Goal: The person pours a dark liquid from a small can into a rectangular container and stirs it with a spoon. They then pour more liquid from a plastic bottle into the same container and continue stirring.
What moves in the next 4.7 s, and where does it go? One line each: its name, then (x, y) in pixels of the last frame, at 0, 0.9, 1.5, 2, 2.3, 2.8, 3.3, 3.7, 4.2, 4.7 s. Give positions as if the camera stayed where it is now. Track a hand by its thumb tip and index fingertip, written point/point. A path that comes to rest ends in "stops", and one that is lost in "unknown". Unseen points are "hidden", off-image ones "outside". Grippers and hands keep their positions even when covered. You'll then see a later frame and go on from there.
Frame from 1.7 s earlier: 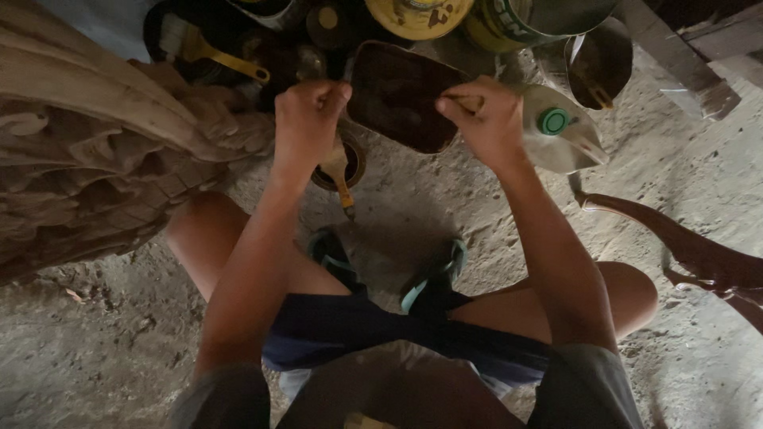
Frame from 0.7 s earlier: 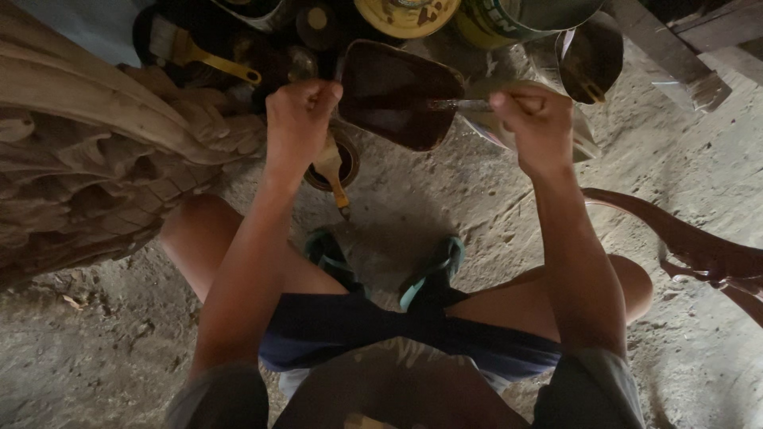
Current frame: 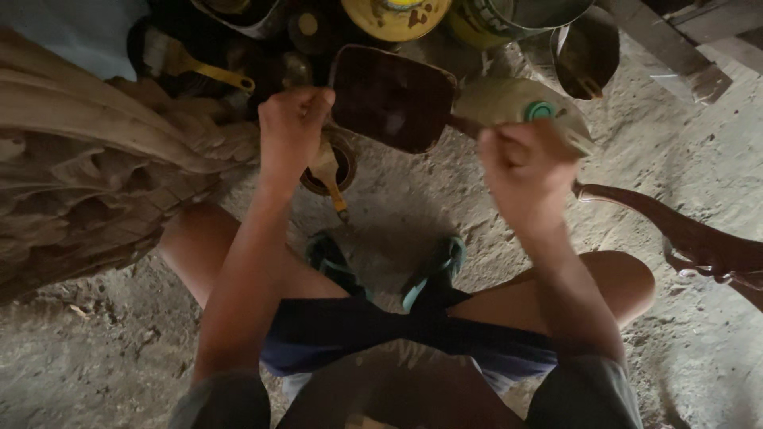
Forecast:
flat wooden stirring stick: (479, 131) (449, 128) (443, 128) (451, 116) (470, 123) (391, 100) (383, 90) (385, 74) (389, 69) (377, 74)
left hand: (329, 89)/(327, 92) (329, 92)/(327, 93) (331, 92)/(329, 96) (331, 91)/(330, 98) (332, 90)/(327, 107) (332, 91)/(333, 100) (333, 86)/(328, 117) (336, 86)/(330, 119) (334, 89)/(337, 97) (334, 89)/(337, 105)
right hand: (498, 125)/(500, 138) (436, 117)/(443, 115) (425, 113)/(431, 112) (460, 114)/(456, 118) (497, 123)/(493, 125) (373, 101)/(375, 86) (366, 92)/(372, 83) (369, 87)/(380, 76) (374, 87)/(396, 86) (373, 87)/(387, 80)

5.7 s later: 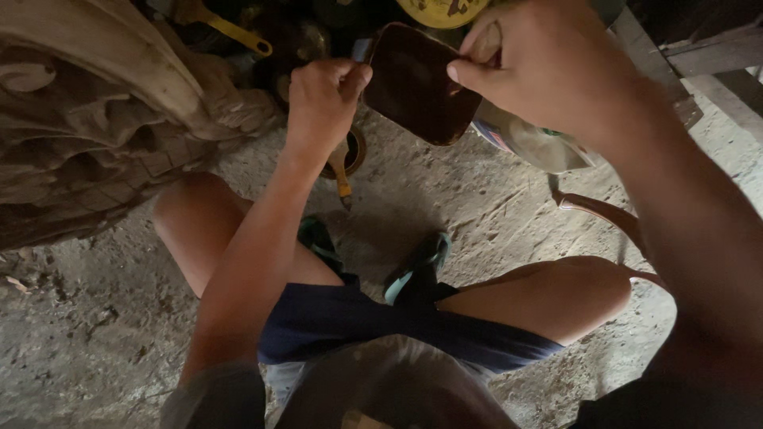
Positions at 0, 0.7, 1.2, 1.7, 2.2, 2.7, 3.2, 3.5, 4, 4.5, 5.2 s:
flat wooden stirring stick: (480, 50) (426, 75) (452, 70) (484, 81) (477, 92) (468, 99) (487, 79) (495, 71) (471, 84) (486, 87) (485, 127)
left hand: (366, 70)/(365, 72) (365, 68)/(366, 69) (364, 69)/(358, 86) (366, 71)/(361, 82) (366, 71)/(363, 78) (367, 73)/(364, 72) (367, 72)/(364, 76) (366, 73)/(363, 77) (366, 72)/(362, 80) (367, 73)/(365, 78) (373, 74)/(368, 77)
right hand: (459, 73)/(475, 61) (402, 85)/(420, 69) (425, 73)/(444, 68) (455, 75)/(478, 92) (447, 92)/(474, 92) (443, 104)/(468, 94) (458, 78)/(475, 77) (464, 75)/(482, 71) (447, 93)/(470, 87) (460, 79)/(466, 76) (488, 130)/(485, 134)

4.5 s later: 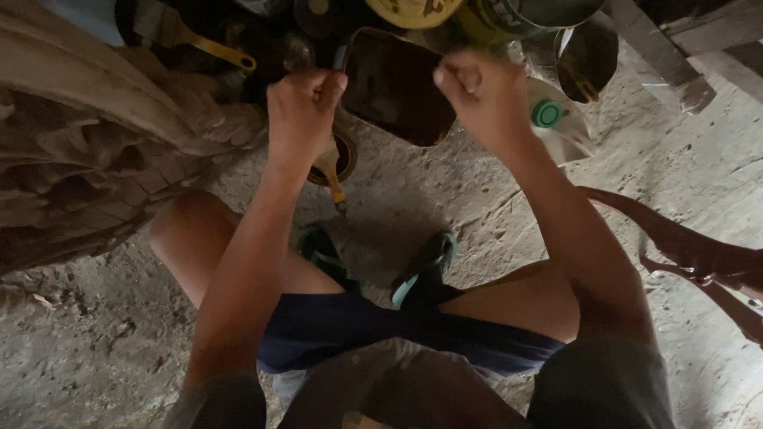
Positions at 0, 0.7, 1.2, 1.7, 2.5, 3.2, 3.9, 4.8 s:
flat wooden stirring stick: (465, 77) (471, 118) (461, 124) (438, 132) (452, 129) (439, 139) (430, 126) (442, 127)
left hand: (342, 74)/(343, 80) (349, 75)/(345, 79) (356, 87)/(355, 80) (352, 88)/(353, 76) (343, 86)/(345, 68) (346, 84)/(347, 68) (346, 80)/(346, 64) (339, 73)/(341, 59)
right hand: (437, 71)/(444, 67) (475, 121)/(472, 126) (455, 138)/(459, 137) (429, 138)/(432, 137) (474, 135)/(472, 130) (432, 142)/(450, 144) (421, 131)/(435, 127) (436, 132)/(451, 118)

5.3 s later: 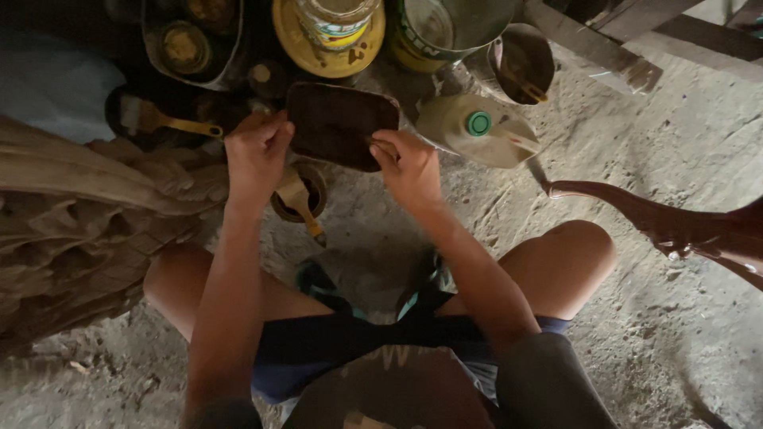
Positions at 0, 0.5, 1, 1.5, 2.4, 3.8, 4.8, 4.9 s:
flat wooden stirring stick: (377, 143) (386, 138) (407, 155) (411, 160) (412, 157) (420, 171) (423, 174) (427, 172)
left hand: (289, 122)/(287, 122) (292, 125)/(290, 124) (307, 134)/(306, 123) (311, 145)/(309, 131) (306, 143)/(305, 129) (307, 130)/(306, 120) (300, 131)/(300, 116) (300, 131)/(298, 117)
right hand: (373, 149)/(377, 134) (392, 136)/(397, 123) (415, 158)/(415, 147) (407, 162)/(410, 150) (406, 154)/(409, 147) (433, 173)/(432, 165) (440, 183)/(441, 170) (441, 185)/(444, 179)

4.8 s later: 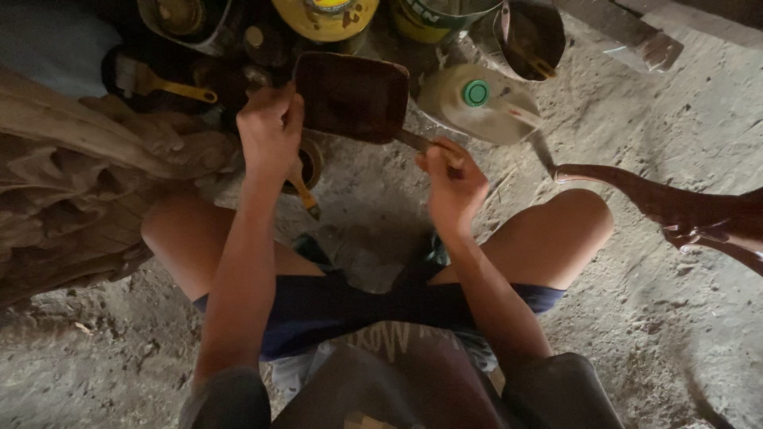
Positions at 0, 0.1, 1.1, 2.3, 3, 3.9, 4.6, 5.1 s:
flat wooden stirring stick: (420, 144) (423, 141) (411, 126) (397, 127) (420, 115) (388, 113) (402, 103) (403, 106)
left hand: (294, 97)/(294, 81) (294, 96)/(293, 82) (291, 94)/(289, 81) (293, 101)/(293, 85) (283, 89)/(281, 88) (256, 97)/(250, 79) (231, 90)/(232, 80) (232, 89)/(231, 78)
right hand: (436, 153)/(439, 140) (438, 156)/(441, 149) (430, 129)/(428, 125) (393, 123)/(396, 118) (448, 123)/(451, 118) (379, 112)/(386, 101) (394, 101)/(399, 94) (406, 104)/(411, 98)

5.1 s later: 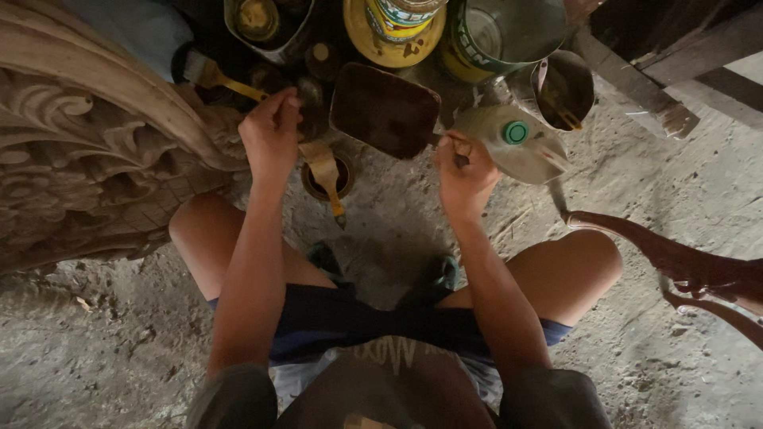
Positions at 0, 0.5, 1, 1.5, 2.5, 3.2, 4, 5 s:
flat wooden stirring stick: (444, 141) (428, 142) (417, 140) (419, 141) (438, 143) (444, 141) (475, 145) (487, 164)
small round orange strainer: hidden hidden hidden hidden hidden hidden (334, 95) (316, 107)
left hand: (290, 98)/(290, 88) (297, 104)/(296, 94) (305, 104)/(306, 93) (304, 103)/(306, 94) (313, 104)/(310, 92) (346, 106)/(345, 111) (306, 99)/(308, 98) (290, 118)/(291, 119)
right hand: (447, 139)/(452, 134) (422, 138)/(429, 131) (410, 139)/(417, 143) (413, 135)/(410, 149) (443, 144)/(442, 140) (447, 145)/(443, 145) (487, 155)/(493, 147) (508, 186)/(522, 173)

